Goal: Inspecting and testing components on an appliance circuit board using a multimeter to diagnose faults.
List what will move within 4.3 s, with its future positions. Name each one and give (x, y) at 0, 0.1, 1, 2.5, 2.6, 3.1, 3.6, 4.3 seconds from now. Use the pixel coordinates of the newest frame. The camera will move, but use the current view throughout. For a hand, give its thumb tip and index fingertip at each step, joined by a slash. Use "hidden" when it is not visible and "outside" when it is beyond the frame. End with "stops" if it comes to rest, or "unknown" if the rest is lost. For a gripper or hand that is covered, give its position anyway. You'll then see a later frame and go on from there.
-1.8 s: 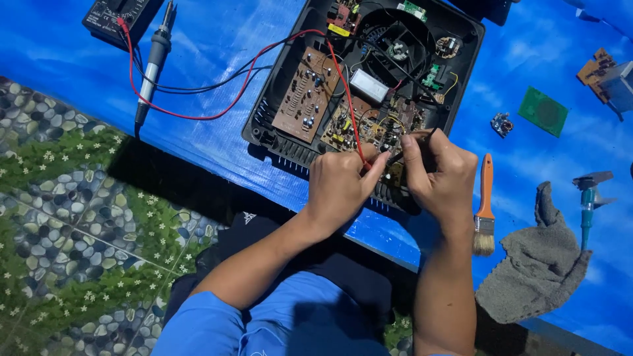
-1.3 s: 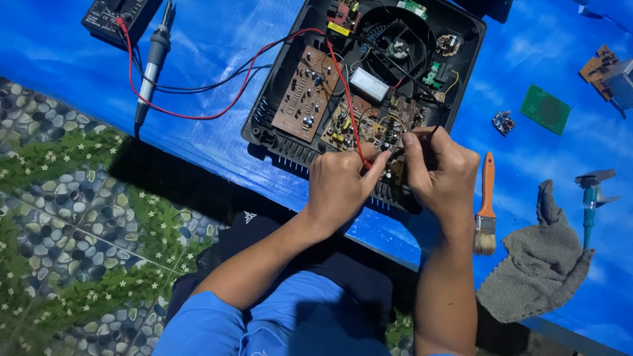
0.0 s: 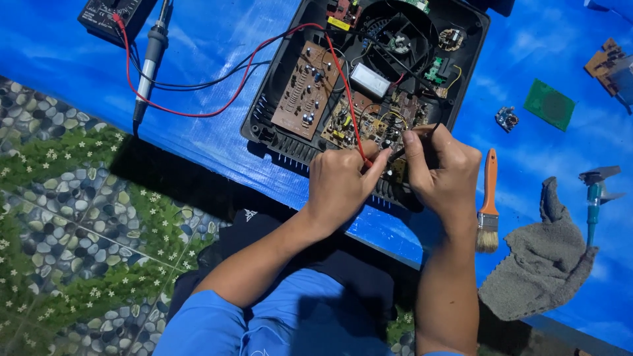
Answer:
red multimeter probe: (370, 164) (370, 164) (373, 165) (383, 162) (383, 162) (387, 163) (389, 161) (412, 139)
black multimeter probe: (401, 153) (401, 153) (404, 153) (422, 152) (423, 153) (436, 146) stops
left hand: (390, 155)/(372, 167) (389, 155)/(373, 168) (392, 156)/(374, 170) (401, 152)/(384, 167) (401, 153)/(384, 167) (406, 155)/(384, 170) (408, 153)/(387, 167) (412, 146)/(394, 158)
right hand: (412, 129)/(409, 143) (413, 129)/(408, 144) (415, 130)/(413, 140) (437, 126)/(431, 138) (436, 127)/(432, 141) (423, 133)/(422, 148) (423, 131)/(420, 148) (427, 134)/(423, 149)

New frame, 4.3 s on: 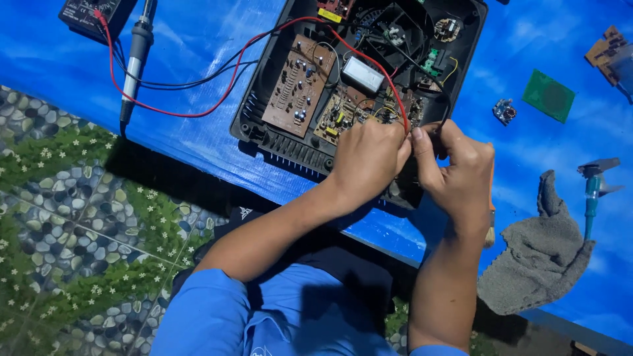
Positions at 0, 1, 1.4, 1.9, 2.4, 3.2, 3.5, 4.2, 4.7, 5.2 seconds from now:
red multimeter probe: (407, 132) (411, 121) (402, 123) (395, 128) (393, 128) (391, 129) (389, 128) (390, 128) (392, 132) (393, 135)
left hand: (407, 138)/(390, 151) (407, 131)/(395, 135) (408, 121)/(393, 129) (404, 124)/(385, 137) (405, 124)/(381, 139) (405, 126)/(383, 139) (405, 126)/(383, 140) (406, 124)/(382, 141) (408, 127)/(386, 143) (407, 130)/(381, 147)

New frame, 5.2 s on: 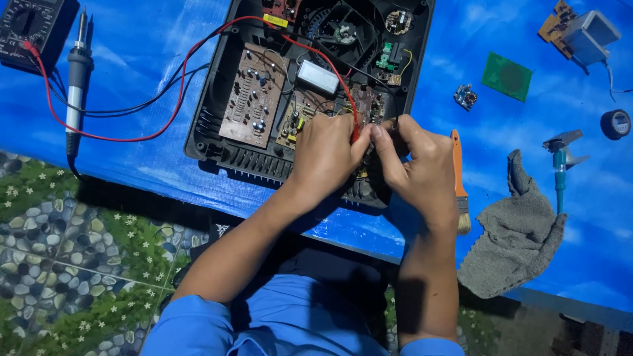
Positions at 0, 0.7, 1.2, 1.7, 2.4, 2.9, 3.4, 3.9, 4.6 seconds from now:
red multimeter probe: (356, 133) (354, 135) (355, 136) (354, 138) (353, 144) (353, 144) (352, 145) (341, 178) (337, 201)
left hand: (369, 128)/(346, 147) (370, 127)/(349, 147) (370, 129)/(347, 150) (372, 130)/(349, 153) (368, 133)/(348, 160) (370, 135)/(345, 160) (370, 134)/(347, 160) (365, 163)/(351, 185) (358, 177)/(347, 193)
right hand: (374, 125)/(379, 140) (377, 126)/(379, 139) (375, 126)/(378, 140) (374, 125)/(380, 139) (388, 120)/(386, 136) (373, 127)/(378, 143) (374, 126)/(378, 139) (377, 130)/(375, 139) (372, 132)/(375, 145)

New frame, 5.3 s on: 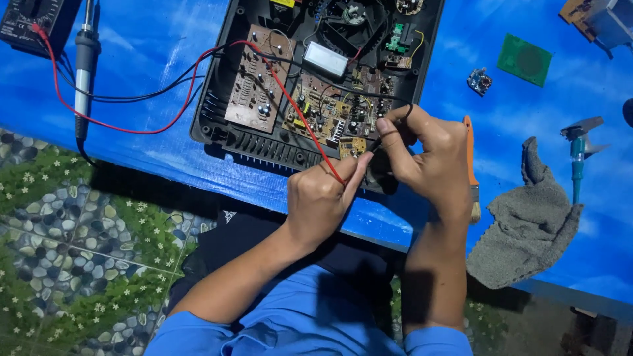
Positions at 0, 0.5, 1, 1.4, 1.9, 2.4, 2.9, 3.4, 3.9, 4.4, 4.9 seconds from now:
red multimeter probe: (344, 184) (346, 185) (344, 185) (343, 185) (344, 184) (343, 184) (342, 180) (346, 180) (331, 168) (323, 161) (331, 162)
black multimeter probe: (404, 130) (390, 133) (388, 138) (388, 139) (388, 140) (389, 144) (392, 140) (393, 138) (396, 131) (409, 123) (409, 122)
left hand: (365, 156)/(349, 183) (367, 161)/(357, 176) (367, 159)/(357, 173) (366, 159)/(358, 174) (368, 159)/(356, 176) (367, 158)/(356, 177) (367, 160)/(358, 177) (369, 158)/(358, 178) (361, 140)/(353, 164) (343, 136)/(336, 160) (353, 140)/(341, 166)
right hand: (381, 117)/(384, 130) (377, 126)/(375, 138) (375, 131)/(372, 141) (374, 134)/(371, 142) (374, 137)/(370, 142) (373, 138)/(368, 140) (378, 134)/(375, 143) (379, 130)/(378, 143) (408, 108)/(404, 120) (429, 98)/(417, 110) (428, 97)/(418, 108)

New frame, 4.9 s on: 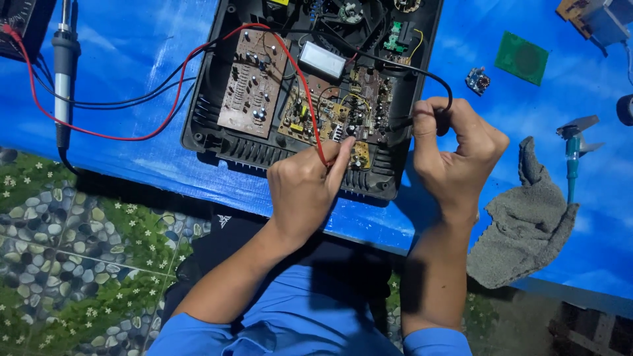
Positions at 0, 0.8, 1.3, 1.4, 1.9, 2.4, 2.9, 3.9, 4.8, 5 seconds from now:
red multimeter probe: (328, 164) (327, 146) (331, 132) (333, 131) (336, 128) (334, 124) (374, 109) (368, 58) (368, 50) (366, 47)
black multimeter probe: (407, 124) (407, 121) (406, 120) (405, 120) (411, 118) (413, 114) (417, 104) (454, 72) (448, 72) (447, 71)
left hand: (351, 141)/(339, 167) (352, 123)/(343, 147) (355, 110)/(348, 135) (356, 108)/(348, 133) (357, 106)/(347, 131) (356, 103)/(345, 130) (403, 95)/(383, 116) (394, 44)/(376, 69) (392, 36)/(377, 61) (394, 36)/(379, 63)
right hand: (426, 98)/(416, 109) (429, 94)/(419, 106) (427, 95)/(415, 108) (426, 95)/(416, 107) (436, 92)/(423, 103) (435, 92)/(424, 105) (444, 83)/(428, 93) (455, 49)/(435, 58) (445, 47)/(430, 56) (445, 45)/(427, 57)

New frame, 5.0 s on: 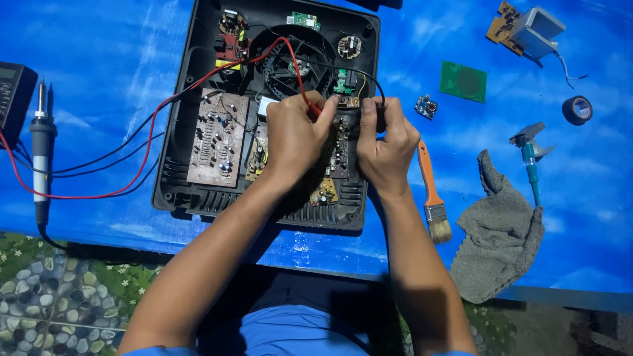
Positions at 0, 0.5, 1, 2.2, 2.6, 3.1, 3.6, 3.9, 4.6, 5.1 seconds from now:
red multimeter probe: (315, 110) (318, 112) (317, 111) (318, 110) (318, 110) (317, 111) (331, 123) (333, 126) (340, 130) (341, 131)
left hand: (335, 98)/(329, 119) (333, 101)/(328, 120) (332, 99)/(327, 118) (335, 99)/(328, 117) (334, 99)/(328, 115) (335, 100)/(328, 117) (348, 111)/(339, 130) (346, 113)/(338, 133) (349, 120)/(342, 139) (351, 121)/(344, 139)

